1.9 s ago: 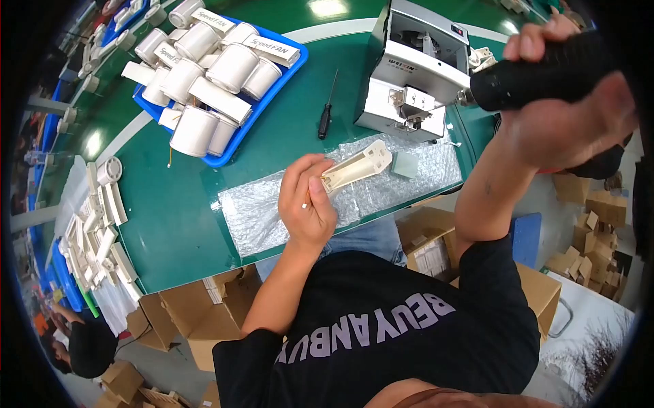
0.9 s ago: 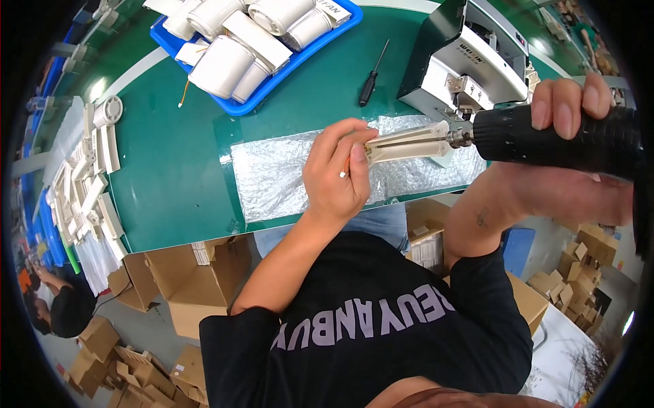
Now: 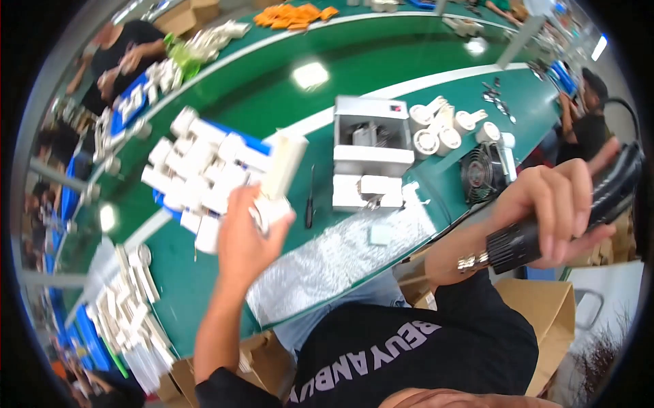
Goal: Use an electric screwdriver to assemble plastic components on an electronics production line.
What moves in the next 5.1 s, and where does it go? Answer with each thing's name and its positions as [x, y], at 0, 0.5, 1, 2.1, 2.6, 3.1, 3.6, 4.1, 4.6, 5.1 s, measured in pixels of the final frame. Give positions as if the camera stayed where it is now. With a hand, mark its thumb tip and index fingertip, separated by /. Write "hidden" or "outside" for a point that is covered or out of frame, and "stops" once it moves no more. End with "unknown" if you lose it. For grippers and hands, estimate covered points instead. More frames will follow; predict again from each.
black electric screwdriver: [557, 222] [499, 181] [468, 159] [441, 192] [376, 223] [395, 199] [411, 178] [425, 160] [398, 207] [412, 221]
white handheld fan body: [276, 189] [264, 85] [323, 65] stops
white handheld fan body: [208, 233] [208, 234] [207, 236] [330, 245] [334, 254] [334, 255] [326, 252] [331, 250] [337, 249] [341, 255]
left hand: [287, 217]/[266, 190] [275, 89]/[243, 83] [226, 231]/[186, 221] [341, 262]/[317, 244] [334, 262]/[317, 252] [335, 262]/[316, 252] [317, 261]/[312, 254] [306, 258]/[318, 246] [310, 256]/[322, 245] [313, 261]/[327, 251]
right hand: [603, 240]/[605, 130] [539, 212]/[469, 178] [505, 164]/[488, 97] [537, 183]/[464, 112] [528, 213]/[361, 139] unknown

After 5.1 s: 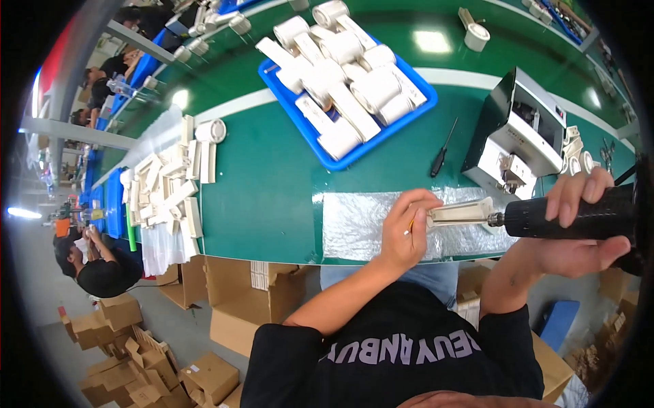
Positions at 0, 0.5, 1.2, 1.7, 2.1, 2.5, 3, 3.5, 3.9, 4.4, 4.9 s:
black electric screwdriver: [567, 217] [608, 157] [570, 194] [564, 187] [576, 200] [624, 254] [622, 218] [615, 192] [624, 202] [623, 194] [622, 181]
white handheld fan body: [452, 215] [440, 203] [448, 208] [450, 205] [450, 212] [454, 140] [442, 32] [458, 34] stops
white handheld fan body: [337, 94] [337, 94] [337, 94] [337, 94] [337, 94] [337, 94] [337, 94] [328, 86] [302, 121] [385, 192] [399, 202]
left hand: [423, 207]/[436, 204] [414, 199]/[427, 193] [420, 200]/[434, 195] [420, 196]/[434, 193] [421, 205]/[435, 202] [427, 126]/[437, 132] [437, 32]/[429, 27] [339, 76]/[295, 71] [294, 114]/[266, 108] [366, 169]/[356, 171] [393, 212]/[407, 178]

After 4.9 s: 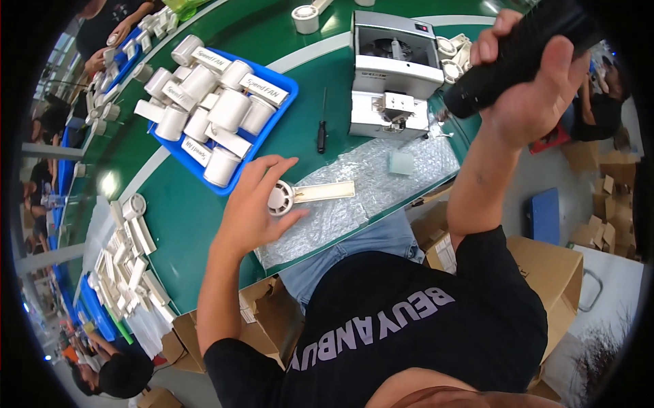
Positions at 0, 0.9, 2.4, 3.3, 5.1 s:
black electric screwdriver: [516, 56] [435, 65] [535, 82] [524, 52] [448, 65]
white handheld fan body: [302, 195] [330, 166] [265, 187] [300, 171] [347, 162]
left hand: [303, 206]/[299, 170] [296, 182]/[302, 182] [236, 181]/[238, 170] [260, 193]/[270, 187] [312, 176]/[318, 175]
right hand: [564, 54]/[549, 9] [571, 91]/outside [580, 145]/[502, 59] unknown

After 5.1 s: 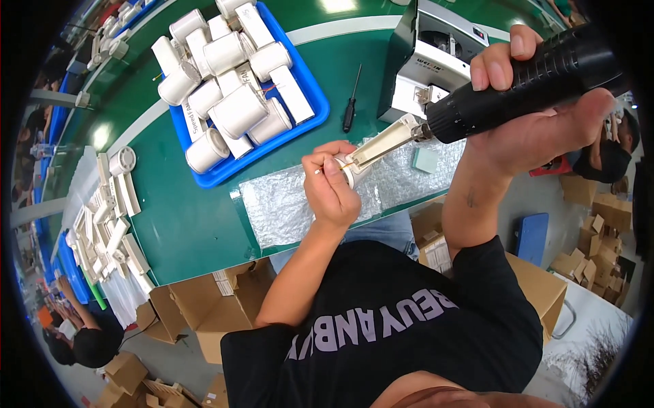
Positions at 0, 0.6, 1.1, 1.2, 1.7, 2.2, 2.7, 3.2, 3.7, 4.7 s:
black electric screwdriver: [521, 87] [552, 62] [582, 94] [599, 119] [537, 61] [529, 103] [514, 101] [514, 107] [543, 66] [585, 113]
white handheld fan body: [373, 151] [344, 156] [349, 147] [367, 148] [365, 155] [378, 152] [381, 153] [383, 154] [361, 146] outside
left hand: [332, 159]/[338, 158] [323, 155]/[321, 150] [319, 161]/[328, 148] [331, 159]/[344, 146] [333, 160]/[350, 149] [342, 159]/[357, 150] [344, 158]/[358, 151] [345, 160]/[358, 151] [327, 156]/[343, 148] outside
right hand: [615, 144]/[556, 38] [562, 100]/[564, 44] [617, 112]/[577, 51] unknown

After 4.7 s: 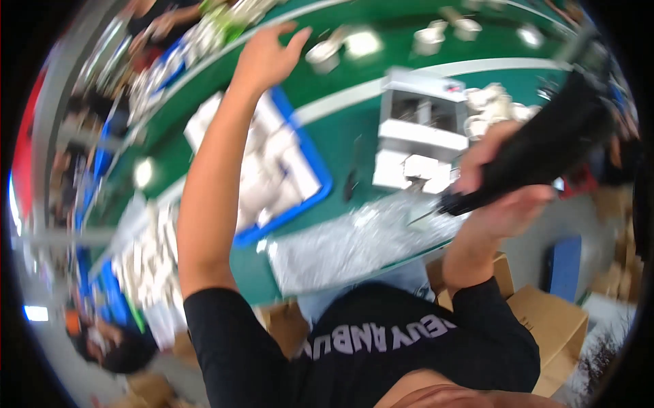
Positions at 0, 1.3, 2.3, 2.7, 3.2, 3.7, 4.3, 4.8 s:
black electric screwdriver: [531, 151] [514, 118] [473, 125] [466, 173] [455, 171] [530, 177] [498, 130] [500, 133]
white handheld fan body: hidden [299, 241] [365, 224] [370, 228] [359, 224] stops
left hand: [299, 40]/[282, 33] [301, 252]/[285, 221] [346, 227]/[345, 228] [347, 230]/[349, 232] [336, 229]/[341, 224] [331, 227]/[336, 225] [331, 226]/[339, 225] [331, 227]/[342, 223]
right hand: [553, 194]/[486, 135] [559, 105]/[545, 49] [515, 83]/[484, 54] [583, 217]/[505, 118] [526, 231]/[424, 157] [543, 230]/[524, 104] [460, 196]/[517, 84] [450, 198]/[528, 84]

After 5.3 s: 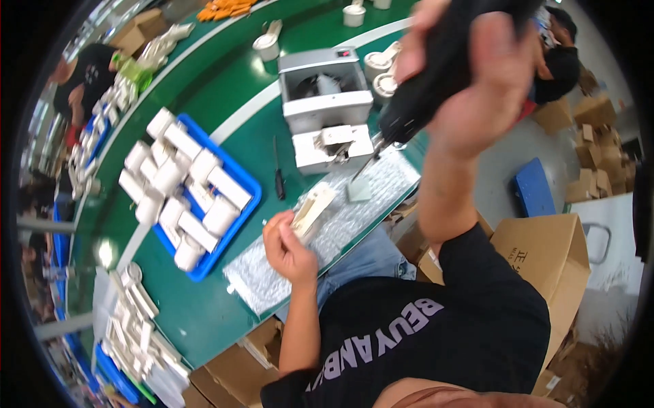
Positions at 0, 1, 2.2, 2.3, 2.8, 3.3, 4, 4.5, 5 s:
black electric screwdriver: [450, 56] [376, 104] [369, 62] [339, 67] [386, 119] [346, 137] [346, 133] [392, 64] [360, 118]
white handheld fan body: [309, 214] [318, 211] [310, 213] [310, 214] [317, 210] [321, 208] [326, 204] [310, 225] [320, 209]
right hand: [508, 7]/outside [489, 34]/[373, 6] outside outside [495, 62]/[375, 30] [465, 89]/[319, 67] [514, 150]/[330, 93] [317, 158]/[385, 23] [513, 162]/[337, 89]

